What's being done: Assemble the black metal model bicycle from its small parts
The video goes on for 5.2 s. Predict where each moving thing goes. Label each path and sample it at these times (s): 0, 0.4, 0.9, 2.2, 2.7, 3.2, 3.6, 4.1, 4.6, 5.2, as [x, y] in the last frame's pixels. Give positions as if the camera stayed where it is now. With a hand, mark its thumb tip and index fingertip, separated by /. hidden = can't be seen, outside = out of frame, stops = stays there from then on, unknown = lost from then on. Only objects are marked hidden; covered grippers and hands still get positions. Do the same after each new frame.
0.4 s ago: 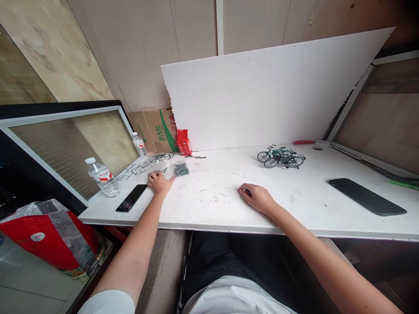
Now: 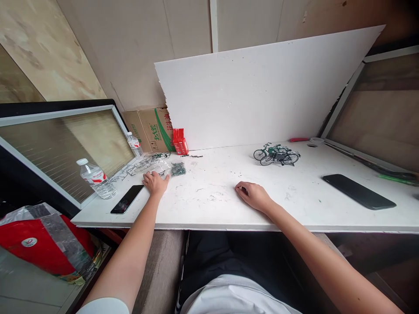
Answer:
clear plastic bag: [158, 169] [160, 169] [158, 167] [176, 152] [198, 170] [212, 182] [214, 184] [214, 184] [215, 184] [217, 185]
bunch of black model bicycle parts: hidden hidden hidden [177, 160] [204, 181] [214, 187] [215, 188] [215, 188] [216, 188] [219, 187]
left hand: [167, 175]/[156, 174] [164, 175]/[160, 174] [155, 174]/[154, 173] [172, 155]/[174, 155] [186, 171]/[197, 171] [190, 179]/[214, 184] [202, 182]/[217, 187] [205, 185]/[219, 190] [208, 186]/[221, 192] [211, 190]/[220, 194]
right hand: [238, 188]/[237, 190] [238, 189]/[237, 191] [239, 189]/[237, 191] [240, 188]/[238, 192] [240, 187]/[236, 189] [226, 197]/[232, 193] [226, 200]/[231, 196] [232, 196]/[228, 200] [232, 196]/[231, 197] [230, 195]/[232, 196]

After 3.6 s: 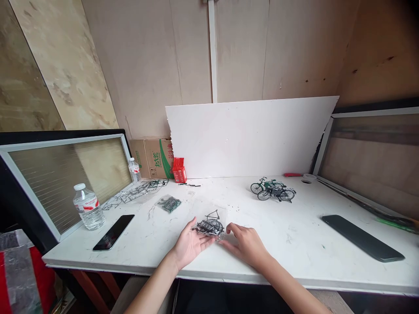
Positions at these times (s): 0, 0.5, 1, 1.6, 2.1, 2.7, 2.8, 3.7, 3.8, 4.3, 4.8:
left hand: [197, 217]/[213, 222] [200, 220]/[214, 227] [203, 222]/[216, 229] [206, 226]/[216, 232] [211, 235]/[214, 233] [204, 224]/[215, 232] [202, 222]/[215, 230] [198, 224]/[213, 229] [198, 225]/[212, 229] [196, 218]/[213, 227] [204, 224]/[217, 234]
right hand: [222, 239]/[227, 234] [228, 235]/[224, 240] [228, 235]/[227, 237] [226, 234]/[228, 235] [222, 235]/[230, 245] [225, 230]/[231, 235] [225, 230]/[229, 228] [230, 228]/[228, 227] stops

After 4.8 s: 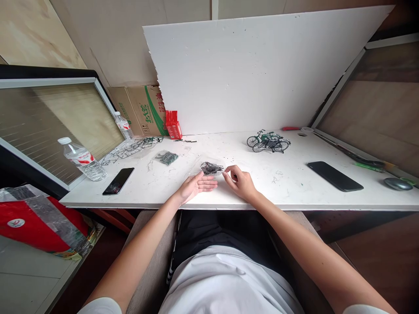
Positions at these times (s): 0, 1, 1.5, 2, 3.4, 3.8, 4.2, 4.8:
clear plastic bag: [210, 167] [208, 168] [205, 165] [203, 163] [194, 159] [193, 158] [192, 155] [196, 167]
bunch of black model bicycle parts: [211, 167] [209, 167] [208, 163] [205, 163] [201, 166] stops
left hand: [202, 171]/[214, 178] [207, 172]/[213, 174] [205, 166]/[212, 168] [202, 162]/[207, 164] [181, 152]/[190, 154] [174, 150]/[184, 152] [169, 150]/[179, 150] [178, 167]/[181, 175]
right hand: [225, 174]/[225, 173] [220, 178]/[225, 179] [220, 180]/[225, 183] stops

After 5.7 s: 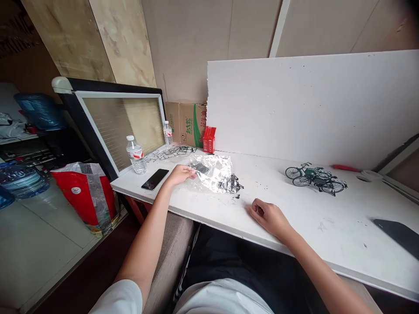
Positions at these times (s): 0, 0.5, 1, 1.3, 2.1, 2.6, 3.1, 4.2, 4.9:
clear plastic bag: [213, 172] [188, 149] [178, 157] [176, 156] [180, 157] [185, 158] [231, 178] [255, 193] [241, 181]
left hand: [199, 172]/[196, 174] [179, 158]/[178, 160] [169, 165]/[167, 163] [172, 162]/[163, 162] [178, 165]/[171, 160] [183, 165]/[177, 160] [221, 179]/[222, 171] [238, 199]/[236, 208] [228, 185]/[228, 176]
right hand: [248, 207]/[257, 214] [248, 208]/[257, 214] [248, 208]/[257, 214] [247, 208]/[257, 214] [248, 207]/[257, 214] [248, 208]/[258, 214] [257, 202]/[262, 189] [267, 202]/[257, 192] [261, 202]/[264, 186]

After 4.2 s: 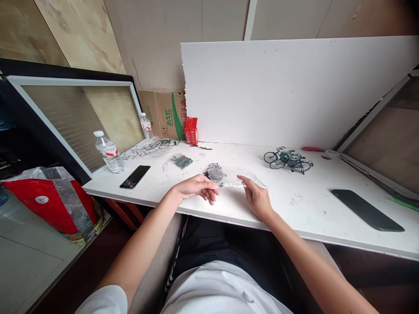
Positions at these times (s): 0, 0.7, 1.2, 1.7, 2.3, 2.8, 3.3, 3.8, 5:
clear plastic bag: [234, 179] [223, 169] [169, 152] stops
left hand: [219, 186]/[218, 196] [209, 174]/[211, 166] [163, 160]/[160, 159] [164, 164]/[156, 161] [213, 184]/[217, 182] [216, 187]/[220, 181] [216, 188]/[220, 185] [215, 187]/[219, 176] [207, 172]/[205, 175]
right hand: [247, 186]/[238, 177] [242, 187]/[243, 172] [239, 188]/[238, 177] [239, 189]/[235, 181] [244, 186]/[238, 177] [242, 187]/[236, 185] [240, 188]/[236, 186] stops

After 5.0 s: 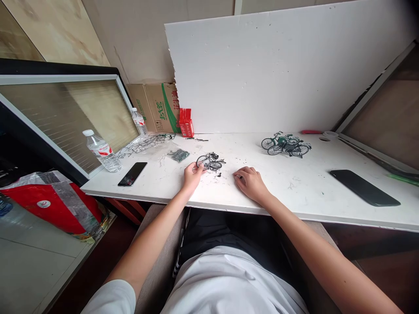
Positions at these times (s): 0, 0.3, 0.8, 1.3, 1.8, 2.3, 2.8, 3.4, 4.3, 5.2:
black model bicycle wheel: [202, 162] [203, 163] [201, 163] [197, 167] [194, 169] stops
right hand: [237, 177]/[234, 176] [237, 177]/[234, 176] [237, 177]/[234, 176] [237, 177]/[234, 176] [236, 173]/[232, 168] [218, 161]/[215, 159] [218, 156]/[215, 157] [223, 155]/[226, 155] [226, 160]/[221, 151] [212, 158]/[212, 159]

